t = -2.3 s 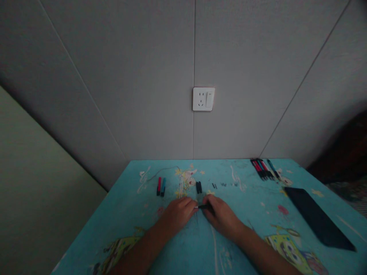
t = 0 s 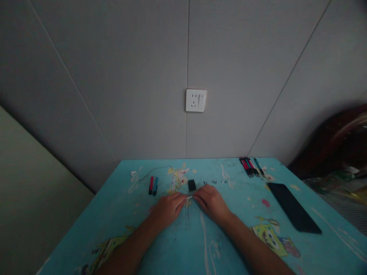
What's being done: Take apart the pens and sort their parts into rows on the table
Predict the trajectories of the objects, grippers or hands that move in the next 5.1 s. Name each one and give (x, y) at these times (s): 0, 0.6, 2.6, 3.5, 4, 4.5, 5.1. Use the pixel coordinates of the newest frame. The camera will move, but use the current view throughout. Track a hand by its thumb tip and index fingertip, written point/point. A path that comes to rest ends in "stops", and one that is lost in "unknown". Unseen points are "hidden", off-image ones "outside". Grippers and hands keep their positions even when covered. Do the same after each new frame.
white ink refill: (190, 197) (190, 198) (191, 201) (190, 201) (192, 193) (191, 191) (184, 188)
left hand: (185, 200)/(190, 199) (185, 202)/(188, 202) (186, 205)/(190, 202) (187, 206)/(188, 206) (176, 195)/(179, 192) (173, 189)/(174, 187) (174, 189)/(175, 189)
right hand: (196, 198)/(193, 196) (207, 186)/(210, 189) outside (197, 206)/(193, 202) (207, 197)/(203, 195) (203, 198)/(203, 199) (198, 192)/(195, 191)

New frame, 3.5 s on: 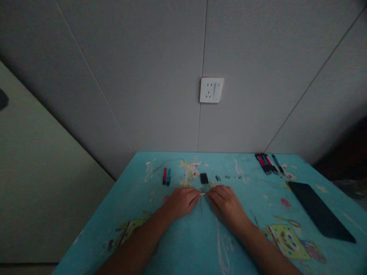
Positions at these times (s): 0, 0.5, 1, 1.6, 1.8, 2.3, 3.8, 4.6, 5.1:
white ink refill: (202, 194) (204, 189) (201, 187) (194, 184) (197, 188) (200, 190) (190, 182) (188, 178) (188, 178)
left hand: (199, 198)/(200, 199) (189, 187)/(191, 185) (185, 181)/(187, 179) (187, 181)/(187, 181) (186, 180)/(188, 179) (195, 194)/(193, 196) (191, 189)/(190, 186) stops
right hand: (210, 199)/(205, 195) (221, 191)/(216, 189) (216, 192)/(215, 193) (211, 186)/(208, 185) (214, 185)/(209, 182) (212, 186)/(207, 177) (205, 201)/(200, 199) stops

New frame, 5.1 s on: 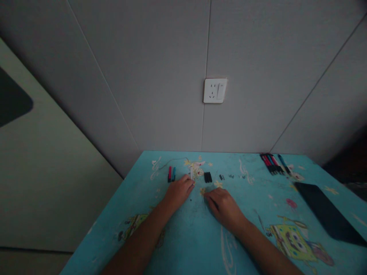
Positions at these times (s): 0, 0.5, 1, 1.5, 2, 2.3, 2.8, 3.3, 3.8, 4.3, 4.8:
blue pen barrel with black end: hidden hidden hidden (208, 200) (214, 188) (215, 189) (229, 183) (214, 191) (213, 192) (207, 195) (209, 198)
left hand: (194, 186)/(195, 184) (194, 186)/(196, 185) (196, 184)/(200, 180) (202, 186)/(208, 184) (208, 196)/(211, 199) (209, 195)/(209, 202) (211, 201)/(212, 190) (210, 199)/(208, 202) (211, 202)/(208, 204) (201, 188)/(203, 185) (210, 202)/(211, 196)
right hand: (209, 199)/(204, 199) (209, 199)/(204, 199) (209, 199)/(204, 198) (205, 202)/(203, 199) (218, 188)/(217, 186) (220, 188)/(219, 185) (229, 186)/(228, 182) (217, 192)/(215, 186) (216, 192)/(216, 183) (208, 198)/(207, 194) (207, 202)/(204, 199)

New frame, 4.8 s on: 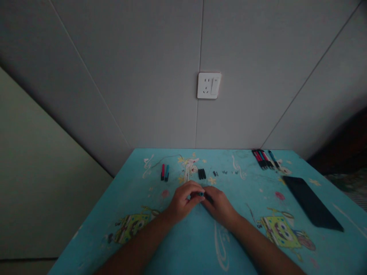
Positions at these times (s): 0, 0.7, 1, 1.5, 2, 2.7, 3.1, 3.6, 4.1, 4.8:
blue pen barrel with black end: (203, 194) (202, 199) (202, 196) (200, 180) (200, 184) (212, 185) (209, 185) (207, 195) (208, 202) (207, 188)
left hand: (203, 199)/(205, 193) (204, 204)/(205, 196) (203, 200)/(203, 193) (190, 181)/(189, 167) (194, 187)/(196, 180) (203, 200)/(203, 193) (203, 201)/(205, 187) (205, 199)/(210, 190) (206, 205)/(210, 196) (203, 206)/(204, 184)
right hand: (201, 198)/(198, 195) (202, 199)/(198, 195) (202, 198)/(198, 194) (206, 192)/(203, 190) (211, 191)/(206, 189) (216, 185)/(211, 180) (217, 181)/(214, 176) (203, 193)/(199, 195) (204, 195)/(199, 193) (211, 195)/(207, 186)

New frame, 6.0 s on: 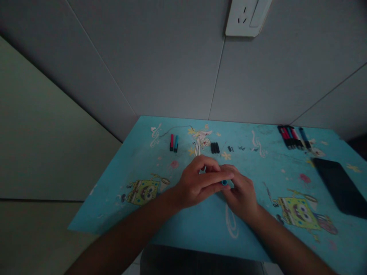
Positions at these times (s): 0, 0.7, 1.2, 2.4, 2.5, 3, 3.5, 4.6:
blue pen barrel with black end: (224, 183) (219, 178) (225, 167) (179, 139) (178, 139) (180, 142) (179, 139) (192, 147)
white ink refill: (200, 146) (200, 146) (200, 146) hidden hidden (197, 144) (197, 148) (208, 155)
left hand: (226, 186)/(235, 175) (223, 183)/(228, 171) (225, 177)/(224, 173) (176, 132)/(177, 136) (175, 132)/(177, 136) (178, 133)/(177, 133) (179, 135)/(176, 135) (187, 141)/(191, 142)
right hand: (218, 184)/(213, 171) (218, 180)/(214, 168) (231, 167)/(232, 159) (201, 147)/(203, 147) (201, 147)/(202, 147) (203, 146)/(203, 146) (205, 147)/(207, 148) (217, 176)/(209, 166)

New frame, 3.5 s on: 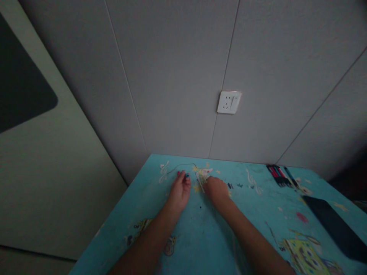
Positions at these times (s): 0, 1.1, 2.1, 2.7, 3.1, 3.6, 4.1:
blue pen barrel with black end: (186, 176) (198, 183) (201, 184) (199, 181) (201, 183) (199, 182) (193, 175)
white ink refill: (201, 184) (215, 188) (214, 191) (205, 194) (208, 195) (209, 192) (204, 192)
left hand: (186, 172)/(184, 172) (194, 178)/(197, 178) (201, 180)/(195, 175) (202, 180)/(191, 167) (205, 183)/(194, 169) (203, 179)/(190, 165) (197, 175)/(187, 163)
right hand: (208, 184)/(209, 185) (222, 209)/(216, 199) (217, 198)/(211, 201) (207, 200)/(203, 202) (208, 197)/(205, 204) (213, 192)/(214, 189) (211, 197)/(207, 193)

